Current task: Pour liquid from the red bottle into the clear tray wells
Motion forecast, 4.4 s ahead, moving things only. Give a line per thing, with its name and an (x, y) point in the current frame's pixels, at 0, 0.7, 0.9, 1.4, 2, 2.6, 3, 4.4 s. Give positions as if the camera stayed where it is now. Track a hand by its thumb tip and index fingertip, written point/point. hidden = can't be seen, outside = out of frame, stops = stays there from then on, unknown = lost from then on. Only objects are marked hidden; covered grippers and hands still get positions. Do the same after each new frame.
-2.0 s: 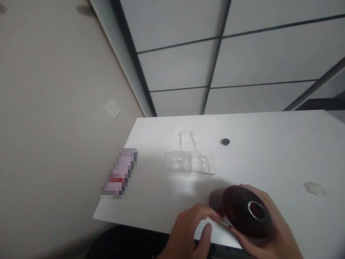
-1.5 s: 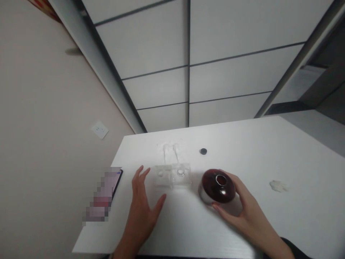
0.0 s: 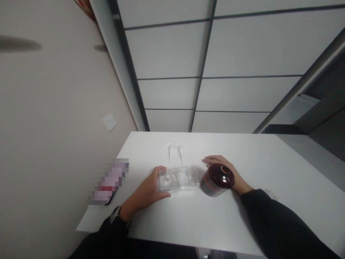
red bottle: (217, 180) (223, 185) (239, 199) (234, 213) (230, 209) (232, 209) (232, 208) (238, 205)
clear square container: (168, 180) (196, 211) (197, 210) (199, 210) (200, 210) stops
left hand: (167, 194)/(166, 171) (194, 234)/(190, 195) (195, 231)/(190, 196) (199, 230)/(191, 196) stops
right hand: (209, 167)/(205, 161) (215, 191)/(223, 170) (228, 208)/(237, 183) (230, 218)/(230, 192) (230, 209)/(221, 191) (230, 208)/(218, 191) (229, 207)/(217, 190) (234, 207)/(220, 189)

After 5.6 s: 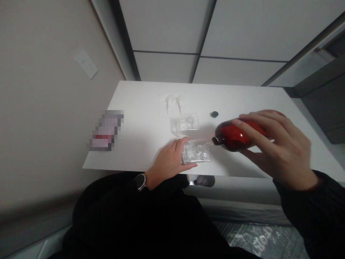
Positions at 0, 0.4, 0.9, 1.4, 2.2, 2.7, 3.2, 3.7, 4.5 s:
red bottle: (246, 132) (248, 132) (251, 130) (253, 129) (254, 128) (242, 135) (249, 126) (250, 125) (245, 124)
clear square container: (197, 153) (195, 152) (194, 153) (194, 153) (194, 153) (194, 153) (186, 150) (168, 131) (184, 131)
clear square container: (186, 124) (186, 124) (186, 124) (186, 124) (186, 124) (186, 124) (186, 124) (186, 124) (191, 131)
left hand: (195, 165)/(190, 141) (194, 164)/(190, 141) (194, 164)/(190, 141) (194, 164)/(190, 142) (194, 164)/(190, 141) (194, 164)/(190, 141) (178, 160)/(176, 139) (163, 144)/(159, 118) (183, 140)/(185, 111)
right hand: (234, 137)/(235, 118) (236, 137)/(237, 117) (237, 136)/(240, 116) (240, 134)/(242, 115) (241, 134)/(244, 115) (233, 139)/(233, 118) (235, 137)/(247, 109) (240, 132)/(248, 113) (233, 132)/(243, 109)

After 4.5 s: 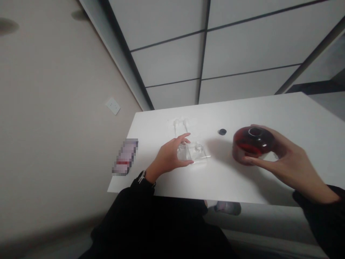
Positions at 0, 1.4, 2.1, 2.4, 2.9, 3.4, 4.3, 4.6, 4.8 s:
red bottle: (252, 145) (233, 146) (235, 144) (236, 144) (238, 142) (240, 140) stops
clear square container: (198, 153) (204, 159) stops
left hand: (192, 163)/(190, 135) (199, 171)/(196, 139) stops
right hand: (240, 154)/(248, 128) (230, 152)/(217, 135) (232, 151)/(215, 136) (232, 150)/(214, 137) (233, 148)/(215, 137) (233, 146)/(218, 136) stops

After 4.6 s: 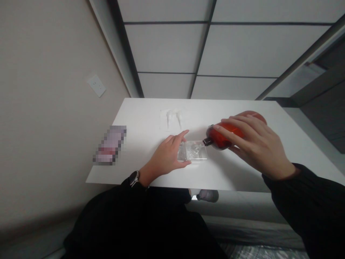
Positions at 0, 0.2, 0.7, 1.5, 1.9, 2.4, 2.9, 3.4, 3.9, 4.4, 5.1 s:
red bottle: (236, 130) (236, 131) (237, 129) (239, 127) (238, 126) (238, 125) (234, 126) (231, 127) (228, 127) (226, 126) (223, 127)
left hand: (188, 162)/(190, 132) (188, 162)/(190, 132) (188, 161)/(191, 132) (188, 161)/(189, 142) (189, 161)/(189, 142) (188, 162)/(188, 142) (188, 162)/(189, 142) (189, 161)/(189, 141) (189, 161)/(189, 140) (190, 161)/(189, 140) (189, 148)/(188, 137)
right hand: (227, 138)/(213, 126) (227, 138)/(214, 126) (228, 137)/(213, 126) (230, 135)/(212, 127) (232, 134)/(211, 128) (232, 133)/(210, 128) (228, 134)/(206, 129) (226, 136)/(203, 132) (225, 135)/(200, 133) (221, 134)/(199, 135) (217, 137)/(195, 138)

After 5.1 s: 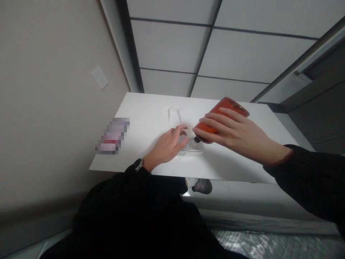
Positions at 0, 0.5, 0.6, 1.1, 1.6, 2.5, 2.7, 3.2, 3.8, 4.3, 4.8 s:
red bottle: (221, 120) (218, 121) (217, 121) (222, 130) (214, 139) (211, 134) stops
black bottle cap: hidden hidden hidden hidden (212, 122) (225, 108) (233, 83) (228, 115) (223, 121) stops
clear square container: (194, 145) (191, 144) (191, 144) (194, 145) (191, 141) (188, 138) stops
left hand: (190, 139)/(188, 130) (192, 153)/(187, 129) (192, 153)/(187, 129) (191, 153)/(188, 130) (187, 149)/(185, 128) (154, 119)/(157, 117) (155, 119)/(157, 117) (158, 118)/(159, 118) (159, 119)/(160, 119) stops
right hand: (215, 130)/(195, 130) (213, 130)/(190, 132) (213, 131)/(189, 135) (214, 136)/(202, 127) (205, 145)/(218, 126) (222, 107)/(219, 106) (229, 87)/(229, 78) (226, 118)/(222, 112) (219, 127)/(216, 117) (225, 123)/(221, 118) (228, 127)/(212, 123)

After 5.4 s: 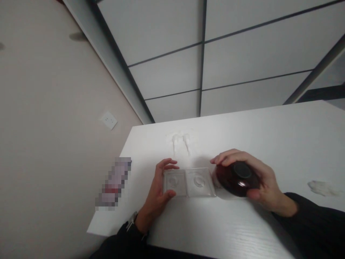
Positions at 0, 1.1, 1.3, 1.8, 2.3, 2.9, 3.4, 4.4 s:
white pump dispenser top: (175, 141) (152, 141) (152, 161) (169, 182) (171, 180) stops
left hand: (172, 195)/(172, 162) (156, 141)/(150, 133) (155, 169)/(143, 156) (177, 188)/(173, 178) (185, 194)/(173, 175) (188, 196)/(178, 173) (187, 196)/(179, 173) (176, 182)/(176, 177)
right hand: (252, 200)/(222, 166) (252, 135)/(227, 144) (248, 134)/(227, 145) (246, 136)/(226, 145) (244, 137)/(225, 146) (242, 137)/(226, 149) (242, 138)/(226, 150) (238, 141)/(219, 153)

